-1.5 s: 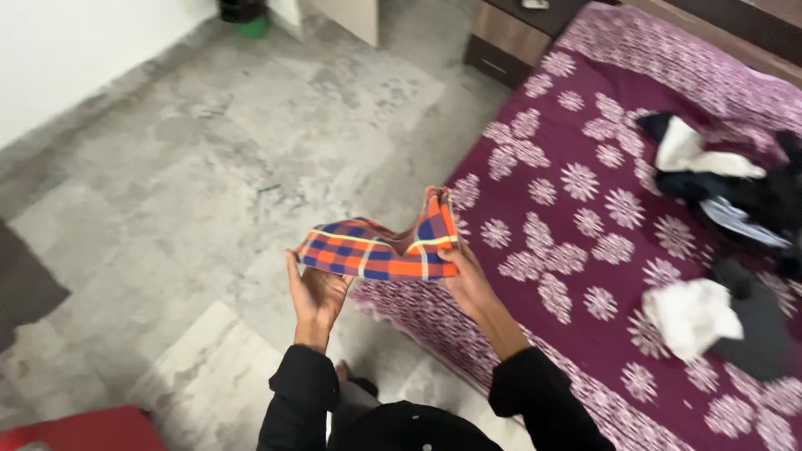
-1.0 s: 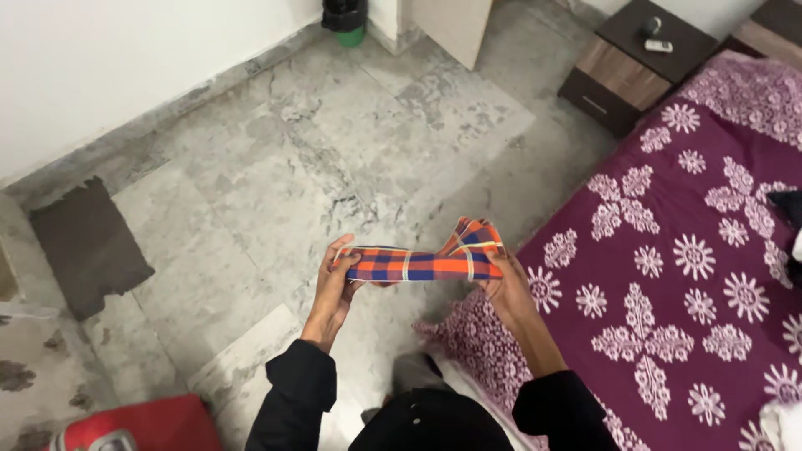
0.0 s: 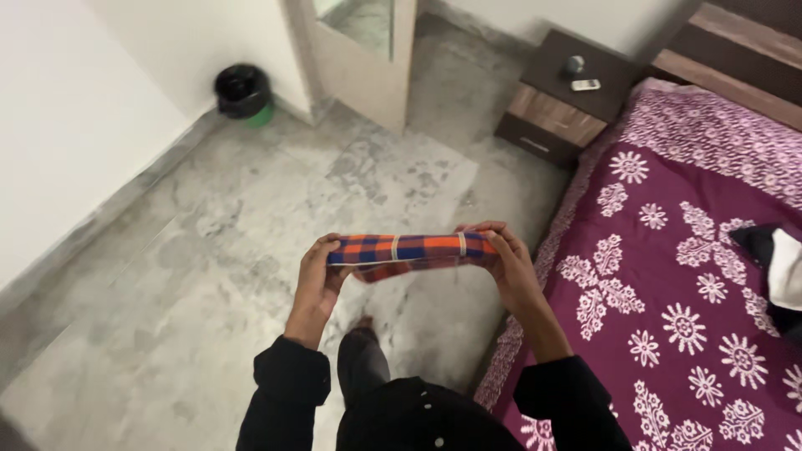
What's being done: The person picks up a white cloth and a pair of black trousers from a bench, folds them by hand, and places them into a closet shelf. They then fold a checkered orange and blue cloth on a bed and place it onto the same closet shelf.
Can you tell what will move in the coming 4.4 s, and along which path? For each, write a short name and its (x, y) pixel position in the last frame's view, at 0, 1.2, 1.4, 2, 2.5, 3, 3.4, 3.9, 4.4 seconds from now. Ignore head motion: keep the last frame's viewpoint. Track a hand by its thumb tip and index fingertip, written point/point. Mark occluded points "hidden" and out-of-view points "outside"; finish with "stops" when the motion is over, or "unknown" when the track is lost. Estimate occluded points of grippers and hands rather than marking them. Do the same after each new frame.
orange and blue checkered cloth: (411, 252) (546, 13) outside outside outside outside outside outside outside
left hand: (333, 244)/(336, 236) (484, 26)/(476, 24) (491, 10)/(483, 9) outside outside outside outside outside outside
right hand: (491, 234)/(478, 230) (590, 36)/(591, 30) (596, 5)/outside outside outside outside outside outside outside

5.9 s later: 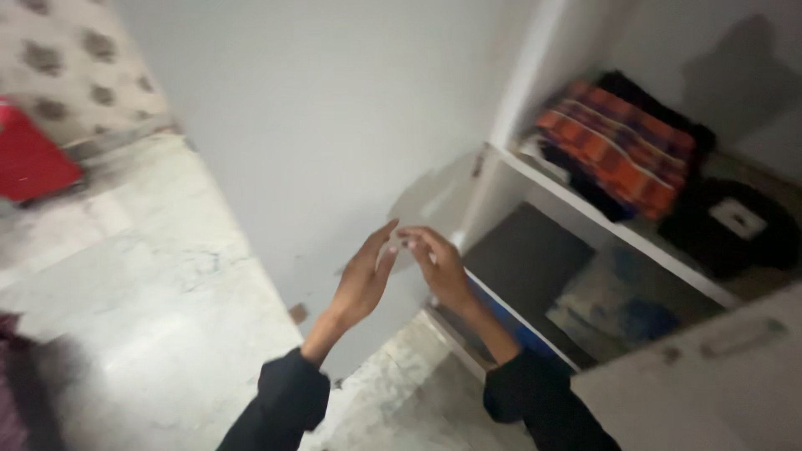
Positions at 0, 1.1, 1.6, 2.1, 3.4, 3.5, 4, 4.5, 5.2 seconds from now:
left hand: (394, 253)/(394, 223) (8, 386)/outside outside outside outside outside outside unknown
right hand: (412, 242)/(402, 230) (17, 372)/outside outside outside outside outside outside unknown

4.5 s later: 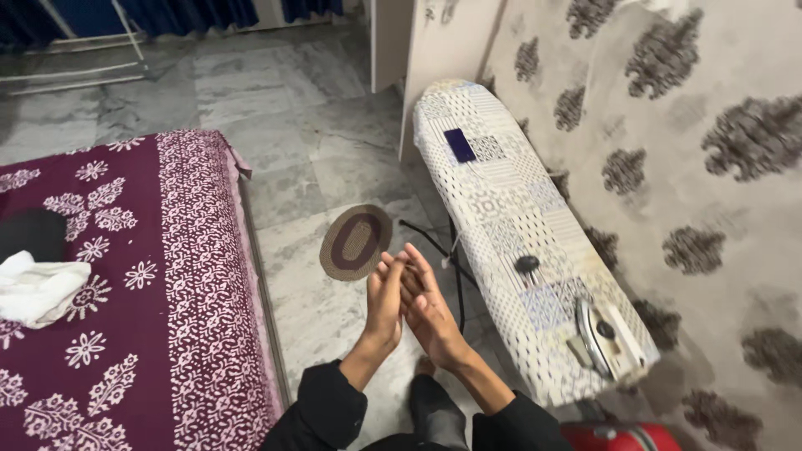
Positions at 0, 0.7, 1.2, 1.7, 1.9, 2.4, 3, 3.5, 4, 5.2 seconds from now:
left hand: (402, 262)/(413, 267) (404, 150)/(403, 132) (378, 94)/(394, 89) (351, 77)/(371, 75) (339, 60)/(351, 54) (304, 36)/(318, 34) (268, 41)/(282, 44) (226, 3)/(219, 3) outside outside
right hand: (423, 296)/(407, 245) (413, 160)/(410, 137) (381, 96)/(377, 82) (355, 71)/(360, 60) (348, 59)/(352, 48) (306, 24)/(302, 12) (263, 28)/(260, 11) outside outside outside

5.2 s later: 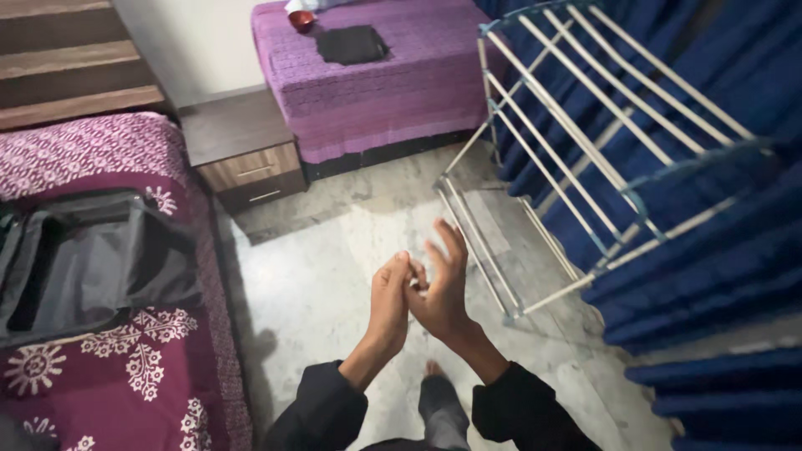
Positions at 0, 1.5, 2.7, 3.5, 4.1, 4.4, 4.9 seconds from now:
folded black trousers: (351, 45) (351, 45) (322, 90) (302, 62) (273, 51) (269, 67) (278, 126)
left hand: (403, 251)/(416, 270) (333, 7)/outside (318, 59)/(318, 58) (305, 73)/(306, 71) (263, 46)/(263, 43) (260, 66)/(255, 63) (280, 146)/(265, 142)
right hand: (402, 271)/(421, 246) (355, 44)/(340, 46) (338, 87)/(352, 97) (311, 46)/(305, 53) (304, 35)/(287, 43) (296, 40)/(277, 47) (258, 78)/(239, 85)

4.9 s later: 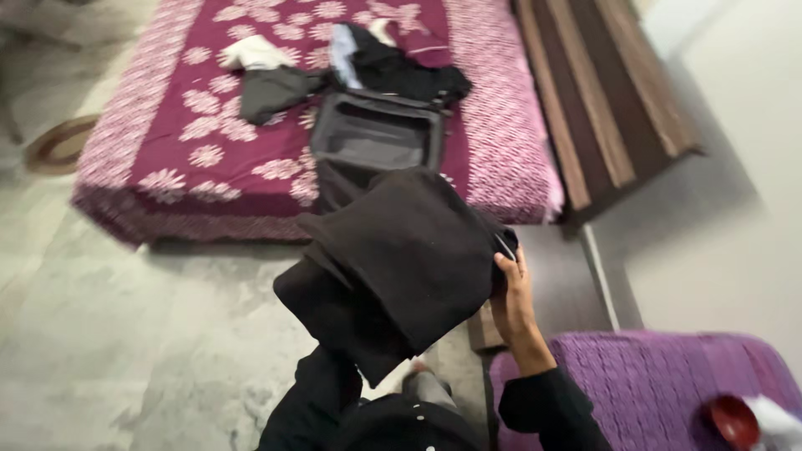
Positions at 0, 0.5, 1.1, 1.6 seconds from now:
folded black trousers: (395, 266) (239, 212) (133, 171) (24, 144)
left hand: (355, 260)/(387, 251) (200, 220)/(234, 202) (87, 181)/(118, 164) (21, 220)/(50, 202)
right hand: (500, 257)/(497, 235) (349, 160)/(325, 165) (201, 119)/(185, 135) (85, 85)/(72, 104)

